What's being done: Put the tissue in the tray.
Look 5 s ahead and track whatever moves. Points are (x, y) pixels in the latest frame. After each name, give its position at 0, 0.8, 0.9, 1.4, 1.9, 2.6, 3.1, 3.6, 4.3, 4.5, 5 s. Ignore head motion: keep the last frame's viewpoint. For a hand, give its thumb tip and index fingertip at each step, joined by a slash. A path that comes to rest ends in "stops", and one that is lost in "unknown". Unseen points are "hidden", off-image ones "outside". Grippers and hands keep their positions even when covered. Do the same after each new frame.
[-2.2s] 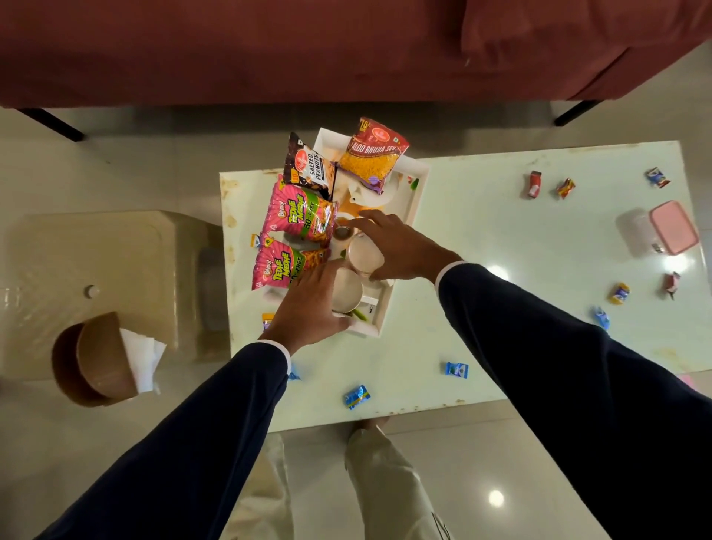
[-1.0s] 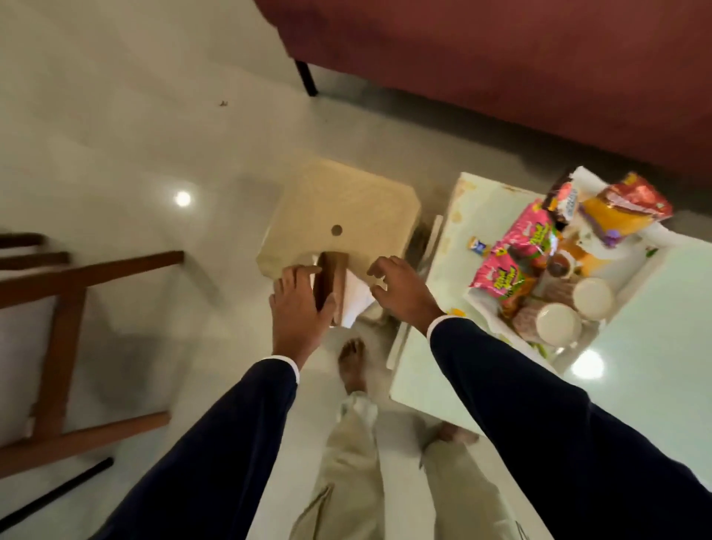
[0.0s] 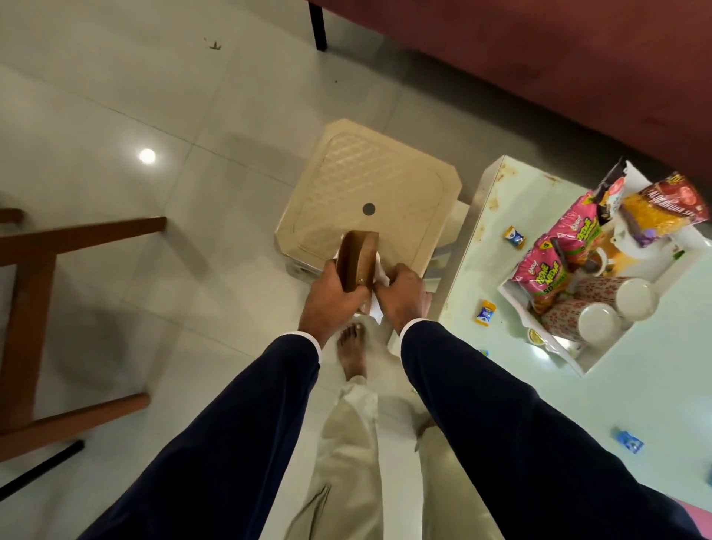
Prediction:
brown wooden napkin holder: (357, 261) (506, 226) (559, 224) (691, 250) (654, 259) (624, 255) stops
white paper tissues: (378, 287) (541, 272) (594, 268) outside outside outside outside (707, 329) (686, 339) (691, 344) (668, 379)
left hand: (364, 288)/(348, 268) (515, 255)/(494, 223) (573, 255)/(552, 222) (705, 271)/(708, 239) (665, 281)/(670, 250) outside outside outside outside/(692, 306) (710, 338)/(701, 313) (664, 365)/(690, 354)
right hand: (381, 282)/(384, 282) (561, 281)/(564, 269) (618, 282)/(625, 270) outside outside outside outside outside outside/(699, 332) outside (702, 368)/(702, 322)

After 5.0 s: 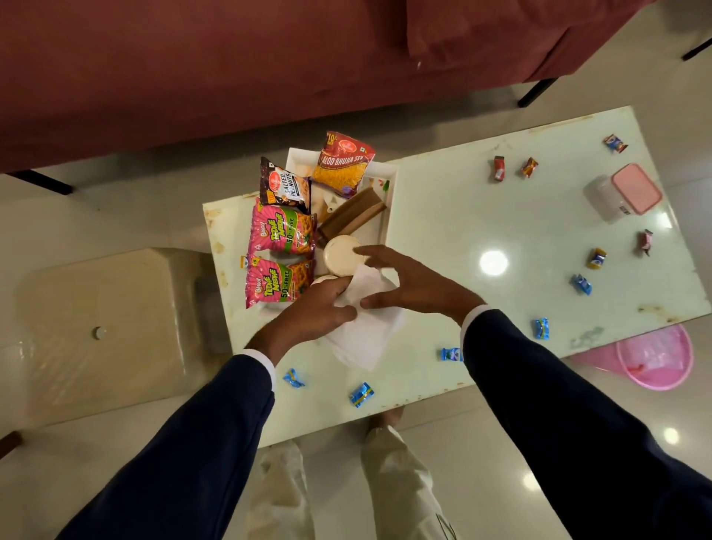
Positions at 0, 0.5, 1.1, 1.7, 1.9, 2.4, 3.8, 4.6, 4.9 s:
white paper tissues: (365, 317) (353, 295) (355, 308) (358, 298) (354, 300) (348, 295) (350, 213) stops
left hand: (356, 308)/(368, 286) (342, 283)/(330, 267) (343, 282)/(336, 278) (346, 298)/(332, 282) (354, 294)/(339, 277) (343, 272)/(340, 264) (340, 221)/(325, 201) (309, 273)/(310, 256) (306, 325)/(303, 328)
right hand: (360, 300)/(356, 257) (369, 281)/(372, 266) (360, 292)/(362, 270) (368, 292)/(378, 282) (362, 291)/(366, 280) (341, 308)/(345, 283) (354, 211)/(344, 195) (389, 263)/(379, 245) (386, 256)/(386, 246)

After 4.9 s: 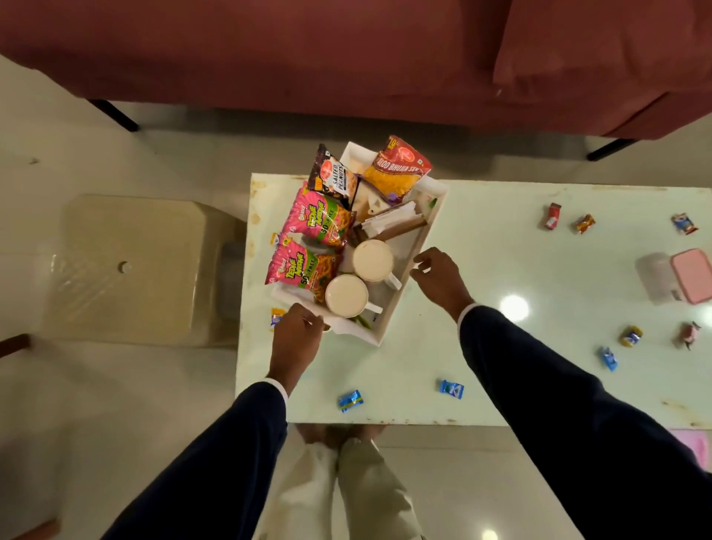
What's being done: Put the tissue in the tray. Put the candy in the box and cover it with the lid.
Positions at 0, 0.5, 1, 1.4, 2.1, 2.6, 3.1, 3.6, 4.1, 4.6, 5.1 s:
white serving tray: (363, 242) (361, 243) (358, 245) (414, 252) (478, 301) stops
clear plastic box: (679, 281) (679, 281) (679, 281) (679, 281) (679, 281) (679, 281) (679, 281) (679, 281) (687, 278) (666, 277) (646, 313)
pink plastic lid: (693, 275) (693, 275) (693, 275) (693, 275) (693, 275) (693, 275) (693, 275) (693, 275) (696, 272) (681, 279) (654, 316)
left hand: (317, 317)/(313, 319) (315, 313)/(296, 308) (313, 315)/(309, 309) (333, 288)/(323, 275) (405, 269)/(387, 261) (512, 288)/(523, 275) (500, 393)/(515, 389) (508, 397)/(520, 386) (633, 321)/(649, 306) (681, 282)/(652, 274) (667, 288)/(664, 285)
right hand: (414, 271)/(416, 262) (427, 202)/(443, 178) (437, 195)/(433, 181) (525, 246)/(527, 239) (569, 348)/(573, 339) (610, 356)/(602, 339) (540, 400)/(558, 389) (573, 405)/(584, 385) (702, 300)/outside (701, 295)/(694, 278) (693, 328)/(665, 310)

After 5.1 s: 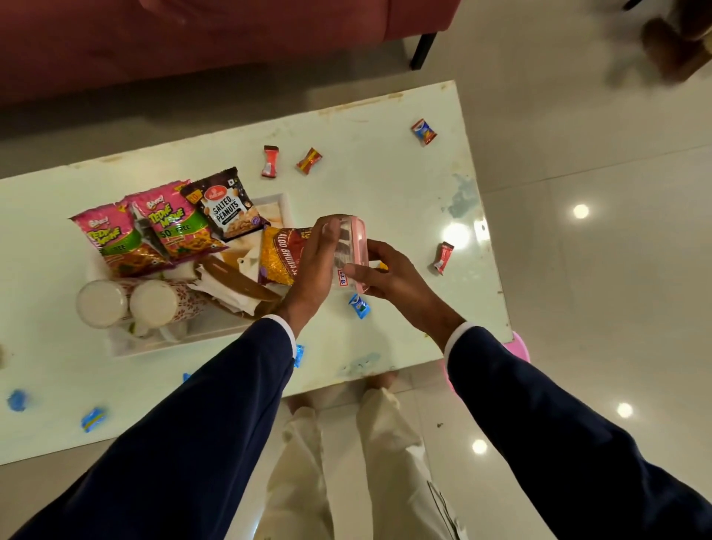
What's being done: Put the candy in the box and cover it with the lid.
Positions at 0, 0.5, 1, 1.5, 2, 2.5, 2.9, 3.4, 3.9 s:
clear plastic box: (345, 254) (343, 254) (340, 255) (359, 241) (340, 229) (341, 237) stops
pink plastic lid: (359, 254) (368, 255) (384, 217) (389, 211) stops
blue wrapped candy: (359, 305) (359, 305) (359, 305) (359, 305) (359, 305) (359, 305) (365, 313) (373, 323) hidden
blue wrapped candy: (298, 355) (298, 355) (298, 355) (298, 355) (298, 355) (298, 355) (298, 355) (296, 349) (338, 303)
left hand: (332, 226)/(346, 220) (323, 222)/(340, 222) (336, 240)/(326, 213) (352, 263)/(339, 215) (307, 230)/(329, 197) (312, 243)/(326, 217) (294, 381)/(292, 367) (301, 352)/(288, 346) (344, 298)/(342, 299)
right hand: (346, 267)/(354, 247) (361, 265)/(352, 255) (397, 222)/(393, 234) (406, 215)/(414, 214) (360, 250)/(372, 242) (374, 273)/(379, 263) (348, 326)/(347, 303) (375, 319)/(364, 317) (371, 274)/(396, 271)

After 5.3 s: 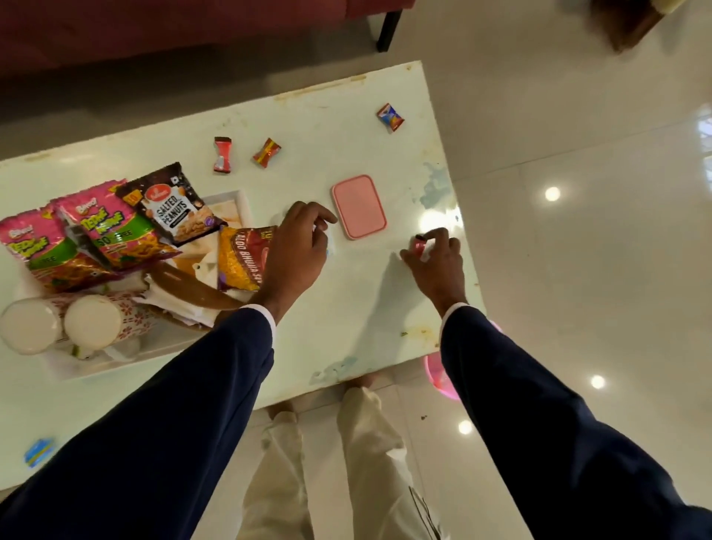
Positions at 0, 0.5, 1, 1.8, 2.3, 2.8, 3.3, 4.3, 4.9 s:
red wrapped candy: (222, 155) (222, 155) (230, 147) (244, 131) hidden hidden hidden hidden hidden
blue and brown wrapped candy: (389, 117) (389, 117) (384, 114) (365, 131) hidden hidden hidden hidden hidden
red wrapped candy: (418, 246) (399, 169) hidden hidden hidden hidden hidden hidden hidden
blue wrapped candy: (150, 402) (150, 402) (150, 402) (150, 402) (150, 402) (150, 402) (154, 408) (92, 421) hidden
blue wrapped candy: (39, 451) (39, 451) (39, 451) (39, 451) (39, 451) (39, 451) (39, 451) (16, 455) hidden
left hand: (313, 230)/(331, 220) (276, 150)/(261, 128) (251, 138)/(252, 138) (251, 136)/(247, 156) (297, 240)/(297, 214) (289, 260)/(294, 231) (117, 444)/(134, 425) outside outside
right hand: (406, 254)/(425, 241) (403, 162)/(389, 158) (395, 113)/(396, 120) (361, 125)/(368, 141) (324, 235)/(315, 231) (320, 237)/(307, 217) (160, 398)/(139, 397) (36, 439)/(30, 451) outside

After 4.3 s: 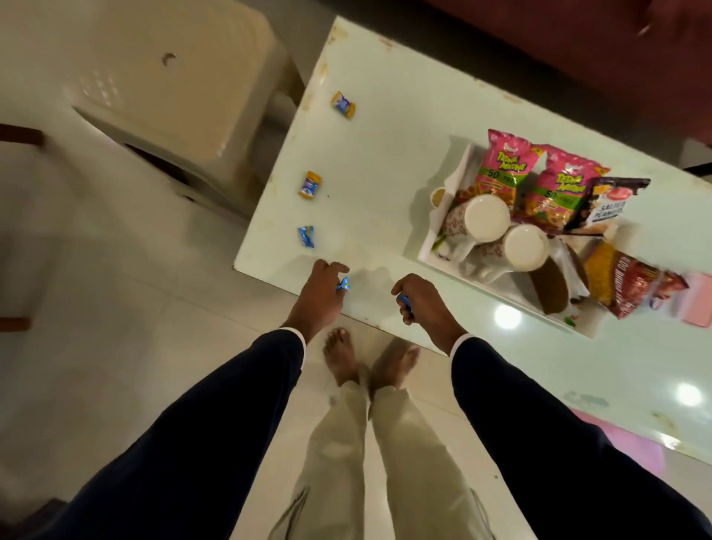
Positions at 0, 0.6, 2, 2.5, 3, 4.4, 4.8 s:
blue wrapped candy: (306, 236) (308, 232) (291, 150) hidden hidden hidden hidden
yellow and blue wrapped candy: (344, 105) (344, 105) (334, 148) hidden hidden hidden hidden
left hand: (337, 288)/(344, 273) (321, 229)/(299, 219) (293, 131)/(302, 135) (457, 179)/(471, 183) outside (661, 315)/(675, 256) (662, 316)/(677, 256)
right hand: (405, 291)/(395, 296) (324, 192)/(331, 181) (333, 126)/(331, 140) (449, 195)/(426, 200) outside outside (686, 299)/outside

